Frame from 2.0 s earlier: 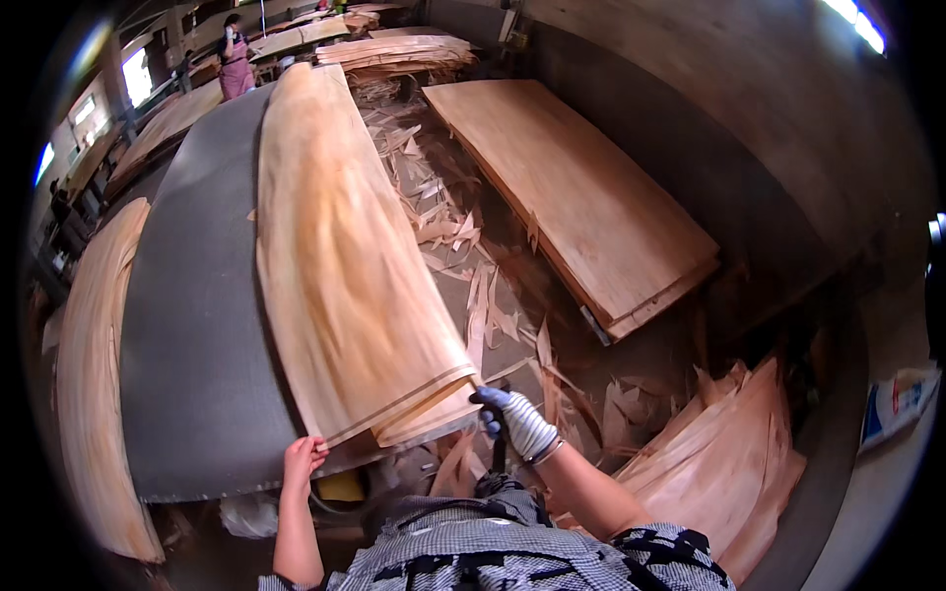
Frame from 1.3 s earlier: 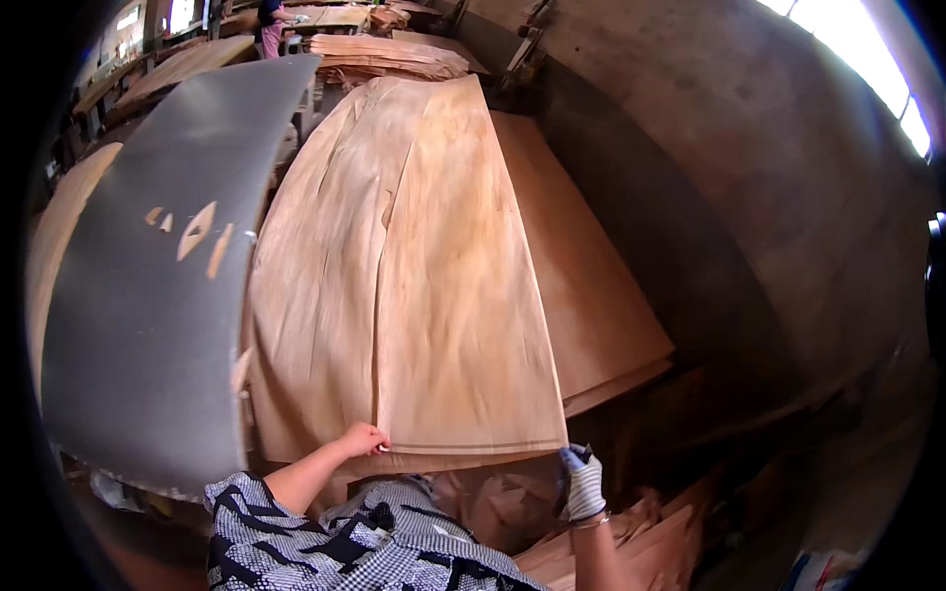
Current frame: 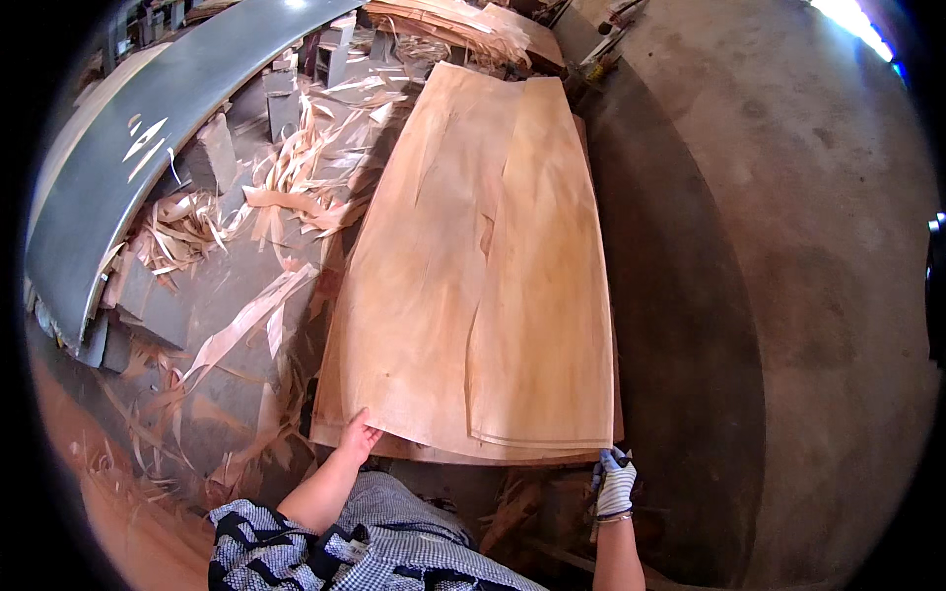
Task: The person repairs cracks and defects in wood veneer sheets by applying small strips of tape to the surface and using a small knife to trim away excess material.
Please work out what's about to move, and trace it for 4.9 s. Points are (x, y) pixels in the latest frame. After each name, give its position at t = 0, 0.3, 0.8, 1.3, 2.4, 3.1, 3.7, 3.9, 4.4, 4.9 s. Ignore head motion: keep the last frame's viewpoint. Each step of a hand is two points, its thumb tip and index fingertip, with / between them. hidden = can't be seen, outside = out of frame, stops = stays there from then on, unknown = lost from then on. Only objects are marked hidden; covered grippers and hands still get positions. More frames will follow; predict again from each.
smooth wood veneer sheet: (480, 266) (470, 272) (460, 285) (454, 297) (424, 367) (437, 378) (475, 329) (483, 323) (483, 327) (474, 247)
long bamboo stick: hidden hidden hidden hidden hidden hidden (503, 483) (519, 479) (556, 466) (580, 340)
left hand: (364, 409)/(370, 408) (352, 407)/(348, 406) (331, 411)/(338, 408) (310, 420)/(308, 415) (320, 423)/(318, 426) (312, 424)/(314, 430) (432, 454)/(440, 442) (422, 458)/(431, 444) (411, 455)/(411, 443) (426, 465)/(420, 453)
right hand: (604, 450)/(604, 448) (592, 438)/(593, 438) (550, 451)/(554, 455) (550, 463)/(552, 468) (551, 458)/(555, 450) (557, 466)/(561, 457) (497, 522)/(502, 516) (498, 466)/(505, 464) (551, 471)/(552, 474) (580, 494)/(583, 496)

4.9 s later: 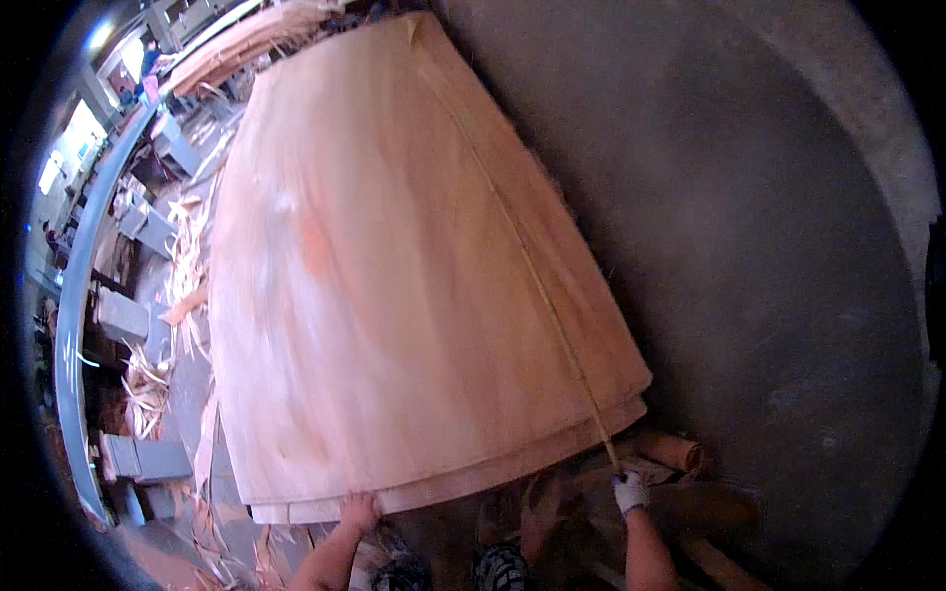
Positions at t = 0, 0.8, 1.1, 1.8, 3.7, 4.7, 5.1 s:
long bamboo stick: (525, 254) (369, 188) (258, 274) (95, 323) hidden hidden hidden
small black-handled knife: hidden hidden (318, 551) (106, 474) hidden hidden (110, 525)
left hand: (378, 509)/(373, 495) (379, 576)/(383, 567) outside/(285, 590) (201, 587)/(207, 583) unknown
right hand: (614, 478)/(623, 476) (527, 516)/(533, 518) (286, 515)/(298, 520) (84, 439)/(89, 445) unknown

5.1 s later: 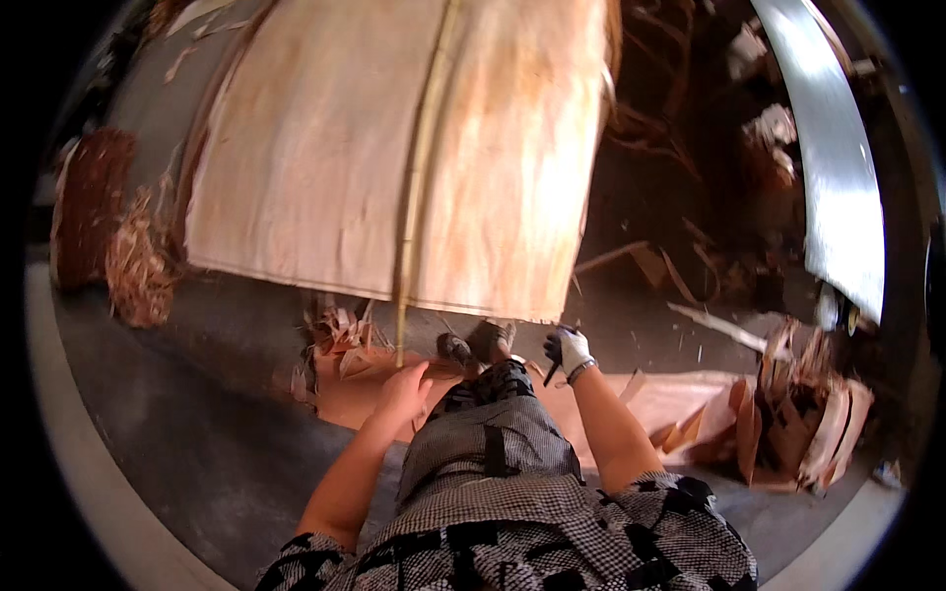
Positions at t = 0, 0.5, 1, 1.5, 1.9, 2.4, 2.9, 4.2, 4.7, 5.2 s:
cracked wood veneer sheet: (406, 140) (406, 140) (469, 113) (402, 60) (362, 69) (235, 126) (226, 129) (852, 149) (910, 194) (909, 191)
small black-handled knife: (553, 369) (547, 356) (555, 348) (512, 356) (471, 362) (410, 369) (482, 380) (826, 417) (894, 363) (901, 325)
left hand: (430, 384)/(427, 366) (473, 354)/(474, 340) (524, 286)/(517, 300) (352, 240)/(352, 244) (291, 251)/(293, 256) (325, 279)/(345, 294) (253, 256)/(263, 254) (633, 250)/(639, 256) (838, 178)/(846, 183) (902, 171)/(903, 167)
right hand: (558, 327)/(558, 328) (559, 315)/(564, 321) (563, 315)/(561, 324) (426, 346)/(418, 342) (406, 332)/(412, 322) (412, 308)/(419, 309) (496, 316)/(510, 324) (847, 384)/(847, 390) (906, 334)/(905, 338) (910, 298)/(907, 300)

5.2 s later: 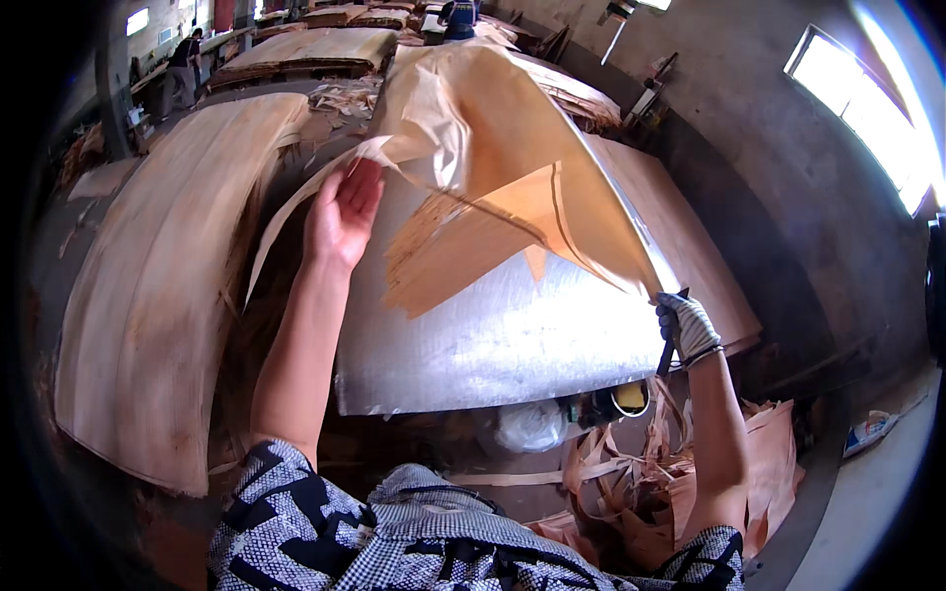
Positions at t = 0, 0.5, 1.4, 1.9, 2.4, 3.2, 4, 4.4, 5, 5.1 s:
cracked wood veneer sheet: (473, 163) (468, 234) (469, 259) (487, 262) (470, 245) (490, 237) (508, 260) (514, 270) stops
long bamboo stick: hidden hidden hidden hidden (622, 391) hidden (701, 370) (643, 245) (636, 252) (641, 254)
small black-handled knife: (668, 347) (666, 371) (660, 376) hidden hidden hidden hidden hidden (675, 417) (674, 415)
left hand: (338, 171)/(355, 160) (408, 371)/(416, 375) (430, 393)/(435, 395) (429, 402)/(442, 415) (494, 383)/(478, 375) (487, 398)/(463, 378) (495, 389)/(473, 367) (539, 328)/(531, 305) (535, 320)/(523, 295) (541, 318)/(527, 295)
right hand: (660, 295)/(659, 301) (658, 338)/(663, 343) (651, 348)/(655, 351) (658, 368)/(659, 370) (622, 420)/(622, 421) (660, 365)/(661, 367) (696, 398)/(698, 402) (680, 395)/(679, 402) (673, 399)/(672, 404) (673, 390)/(673, 395)

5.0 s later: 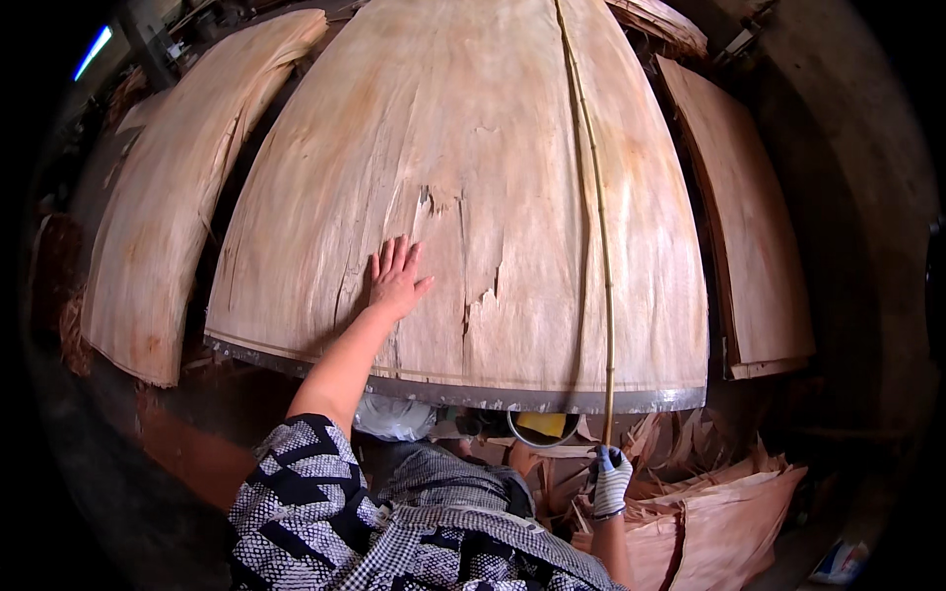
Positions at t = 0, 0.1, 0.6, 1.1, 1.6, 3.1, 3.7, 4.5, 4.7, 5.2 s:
long bamboo stick: (602, 207) (610, 211) (605, 232) (605, 242) (605, 230) (540, 161) stops
small black-handled knife: (591, 476) (592, 474) (595, 465) hidden hidden (478, 501) (508, 482) (557, 448) (532, 453) (473, 350)
long white tape strip: hidden hidden hidden hidden hidden (458, 481) (533, 427) (545, 438) (532, 414) (447, 367)
left hand: (427, 278)/(417, 242) (431, 278)/(418, 243) (526, 375)/(529, 333) (534, 335)/(533, 297) (448, 351)/(437, 313) (454, 479)/(452, 477) (518, 436)/(525, 423) (541, 447)/(550, 436) (523, 422)/(521, 420) (357, 290)/(352, 266)
right hand: (603, 449)/(600, 455) (610, 438)/(606, 443) (603, 431)/(600, 436) (602, 381)/(612, 369) (626, 381)/(634, 371) (475, 488)/(473, 486) (545, 430)/(546, 431) (551, 444)/(561, 440) (537, 416)/(538, 408) (449, 308)/(452, 306)

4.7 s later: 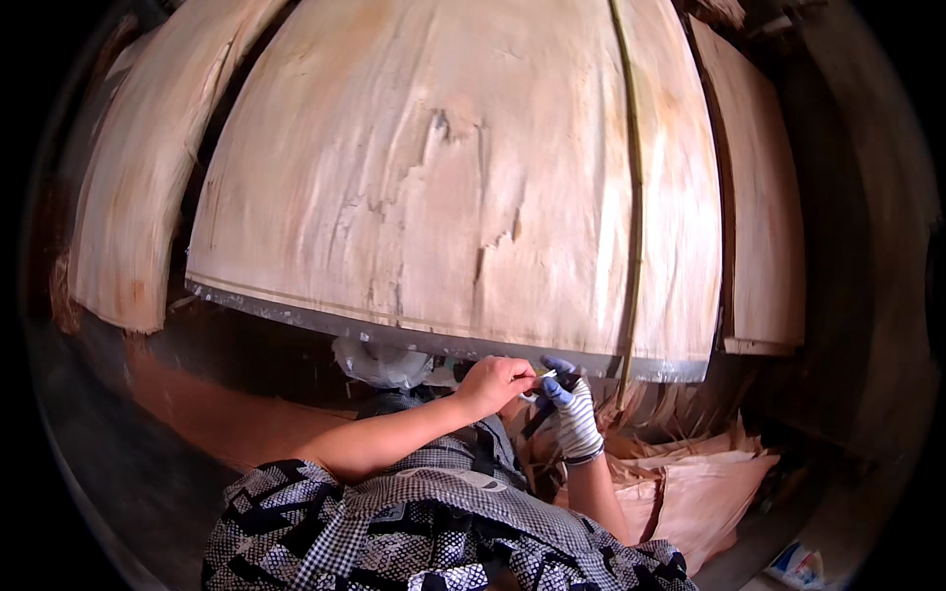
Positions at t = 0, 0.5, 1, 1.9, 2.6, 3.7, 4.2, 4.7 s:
small black-handled knife: (540, 417) (491, 302) (448, 249) (427, 271) (413, 206) (380, 235) (467, 307) (568, 388)
long white tape strip: (544, 375) (460, 319) (445, 300) (433, 311) (428, 289) (394, 286) (440, 260) (545, 381)
left hand: (534, 383)/(530, 380) (359, 222)/(355, 195) (383, 246)/(386, 222) (379, 247)/(380, 221) (378, 245)/(367, 198) (353, 249)/(354, 218) (414, 214)/(422, 183) (470, 262)/(469, 219)
right hand: (549, 378)/(550, 369) (467, 251)/(469, 249) (433, 225)/(433, 225) (413, 246)/(415, 241) (395, 207)/(405, 213) (376, 229)/(381, 226) (446, 197)/(451, 198) (568, 327)/(567, 334)

